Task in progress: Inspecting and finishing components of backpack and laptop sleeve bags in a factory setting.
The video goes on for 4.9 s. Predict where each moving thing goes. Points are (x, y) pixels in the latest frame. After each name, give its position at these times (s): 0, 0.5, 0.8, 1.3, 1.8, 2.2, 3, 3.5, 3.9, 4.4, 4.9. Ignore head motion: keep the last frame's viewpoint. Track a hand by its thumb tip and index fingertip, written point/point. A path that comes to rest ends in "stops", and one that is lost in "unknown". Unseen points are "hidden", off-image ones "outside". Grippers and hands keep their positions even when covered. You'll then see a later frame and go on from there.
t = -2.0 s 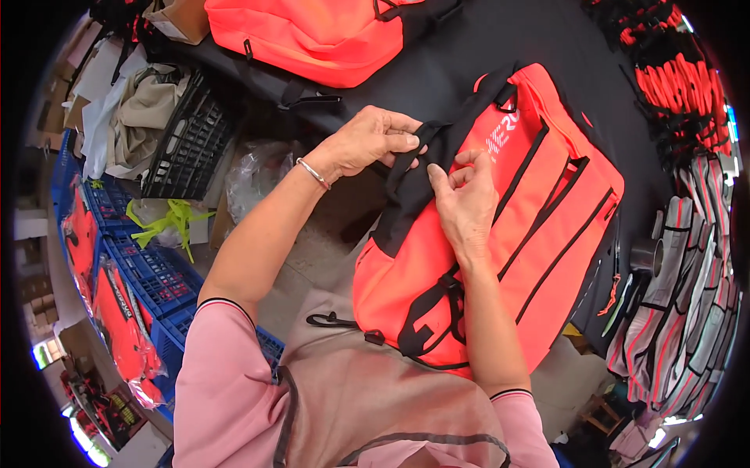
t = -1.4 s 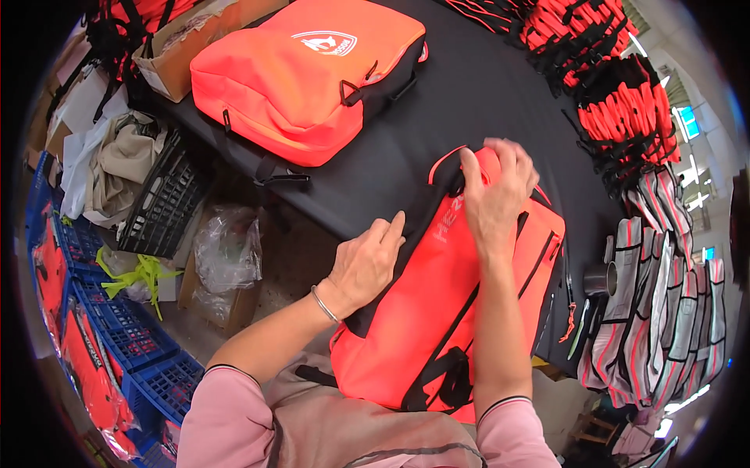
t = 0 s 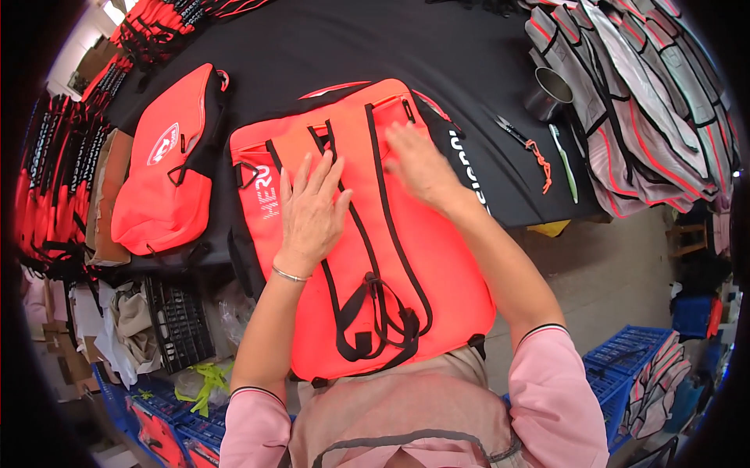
neon red backpack with shoulder straps: (357, 228) (353, 229) (350, 243) (221, 49) (313, 163) (339, 215) (340, 213) (338, 202) (344, 213) (117, 111) (106, 178)
left hand: (345, 193)/(342, 161) (253, 259)/(221, 248) (226, 248)/(224, 236) (70, 142)/(93, 124) (151, 152)/(173, 153) (250, 219)/(227, 198) (317, 294)/(322, 263) (353, 306)/(384, 277) (338, 317)/(374, 291) (62, 159)/(52, 107) (71, 234)/(58, 211)
right hand: (390, 166)/(387, 147) (458, 189)/(471, 178) (452, 164)/(467, 168) outside (525, 28)/(509, 48) (446, 166)/(453, 141) (339, 348)/(323, 342) (446, 209)/(467, 180) (464, 197)/(457, 180) unknown

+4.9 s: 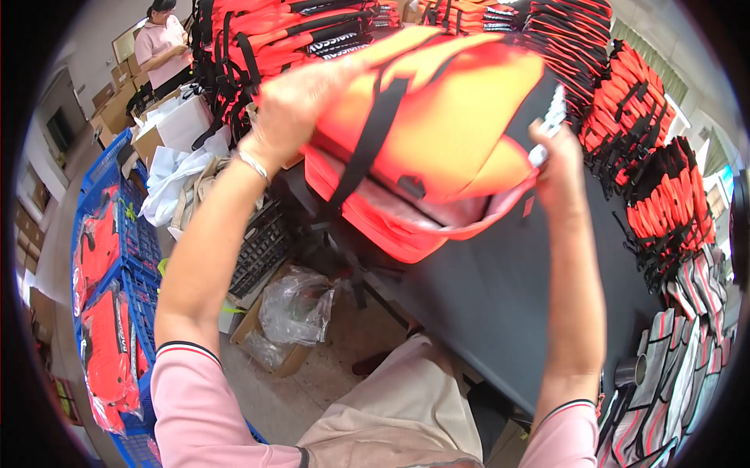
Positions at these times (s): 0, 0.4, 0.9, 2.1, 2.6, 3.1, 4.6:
neon red backpack with shoulder straps: (428, 129) (397, 156) (417, 155) (431, 159) (424, 152) hidden (501, 192)
left hand: (325, 90)/(359, 61) (311, 190)/(341, 161) (319, 176)/(349, 153) (349, 177)/(370, 161) (318, 183)/(342, 148) unknown
right hand: (535, 123)/(543, 125) (463, 200)/(468, 194) (469, 198)/(476, 186) (533, 322)/(550, 298) (636, 409)/(646, 401) (657, 414)/(663, 414) unknown

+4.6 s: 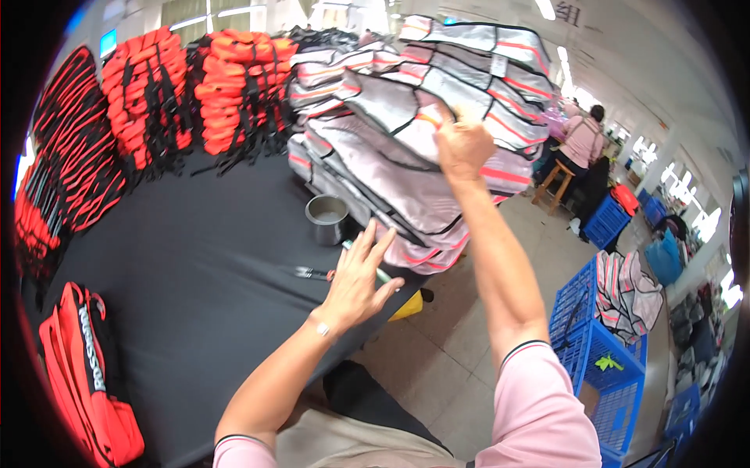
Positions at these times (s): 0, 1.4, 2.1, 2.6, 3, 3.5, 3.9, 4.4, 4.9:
pale pink inside-out bag with black trim: (416, 117) (479, 119) (240, 184) (190, 299) (190, 310) (181, 317) (187, 365) (187, 402) (172, 409)
thread snips with orange cord: (312, 274) (312, 274) (312, 274) (312, 274) (309, 271) (323, 283) (292, 355) (295, 403) (287, 413)
left hand: (396, 283)/(393, 235) (357, 240)/(396, 208) (115, 268)/(137, 243) (148, 382)/(153, 373) (172, 382)/(145, 349) (243, 339)/(227, 311) (265, 436)/(262, 421) (283, 436)/(296, 430) (266, 437)/(273, 433)
right hand: (440, 107)/(453, 110) (601, 60)/(610, 61) (234, 356)/(213, 323) (208, 399)/(206, 387) (315, 271)/(311, 260) (331, 289)/(329, 278) (280, 362)/(306, 361) (287, 410)/(295, 417) (281, 416)/(288, 417)

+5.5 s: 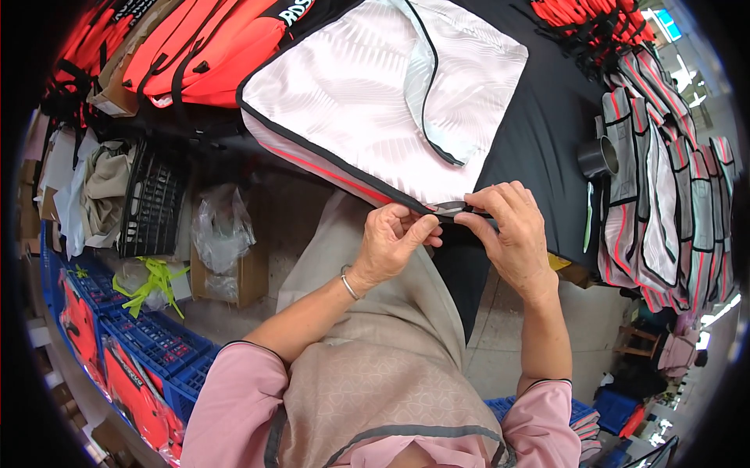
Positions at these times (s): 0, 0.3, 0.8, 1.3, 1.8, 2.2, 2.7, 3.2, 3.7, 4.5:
pale pink inside-out bag with black trim: (384, 99) (385, 102) (383, 101) (383, 103) (387, 121) (412, 170) (411, 175) (411, 176) (418, 179) (429, 175)
thread snips with orange cord: (459, 208) (459, 211) (453, 207) (450, 216) (499, 168) (504, 255) (511, 269) (515, 265) (516, 259) (535, 239)
left hand: (432, 219)/(434, 219) (432, 223)/(435, 222) (433, 224)/(437, 221) (432, 226)/(434, 227) (411, 281)/(409, 292) (376, 140)/(385, 118) (382, 77)/(396, 67) (341, 102)/(348, 90) (287, 247)/(290, 240) (306, 260)/(306, 255)
right hand: (462, 218)/(474, 203) (462, 220)/(474, 209) (454, 216)/(469, 202) (454, 223)/(466, 210) (477, 169)/(485, 189) (488, 252)/(494, 259) (492, 265)/(502, 275) (494, 262)/(506, 270) (502, 251)/(509, 262) (518, 230)/(526, 248)

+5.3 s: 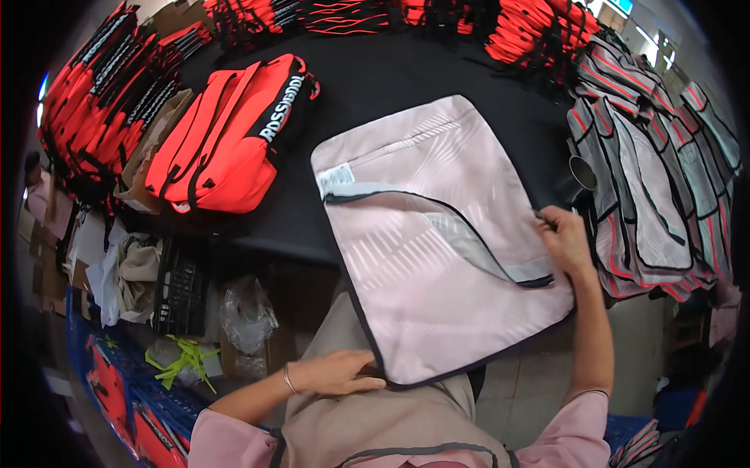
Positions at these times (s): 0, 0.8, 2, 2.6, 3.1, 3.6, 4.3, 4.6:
pale pink inside-out bag with black trim: (439, 240) (380, 187) (380, 131) (414, 181) (429, 186) (421, 209) (429, 228) (431, 227)
thread snips with orange cord: (545, 220) (403, 62) (398, 172) (495, 252) (460, 183) (432, 284) (396, 267) (398, 265)
left hand: (374, 367)/(361, 362) (326, 248)/(335, 246) (393, 194)/(386, 210) (349, 212)/(350, 207) (347, 220)/(348, 229) (315, 248)/(346, 248) (363, 269)/(363, 252) (368, 271)/(371, 251)
right hand: (537, 225)/(542, 225) (406, 75)/(403, 54) (396, 180)/(406, 166) (479, 266)/(483, 250) (470, 176)/(459, 165) (432, 266)/(419, 248) (395, 278)/(406, 259) (401, 274)/(408, 259)

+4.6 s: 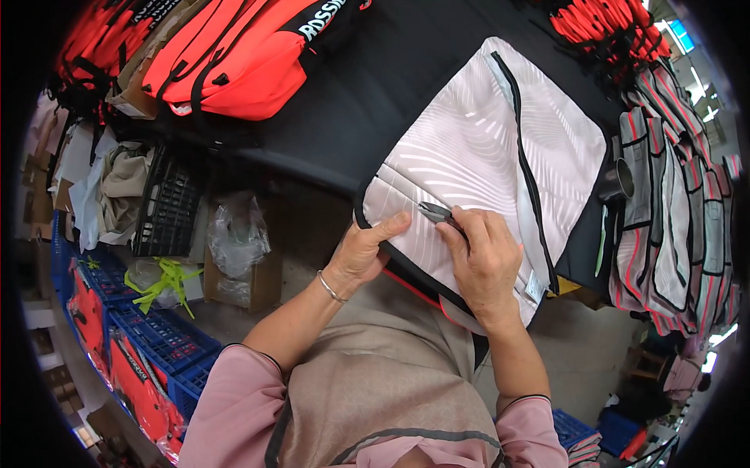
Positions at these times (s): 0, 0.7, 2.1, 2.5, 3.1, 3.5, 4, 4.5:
thread snips with orange cord: (444, 215) (444, 215) (443, 217) (441, 199) (462, 197) (464, 237) stops
left hand: (405, 214)/(408, 190) (412, 221)/(412, 194) (410, 221)/(409, 192) (408, 226)/(406, 195) (428, 256)/(423, 238) (416, 230)/(433, 224) stops
right hand: (444, 227)/(459, 212) (445, 228)/(458, 211) (447, 228)/(460, 215) (428, 205)/(450, 185) (451, 201)/(465, 189) (459, 244)/(479, 236) (457, 239)/(475, 232) (456, 239)/(474, 232)

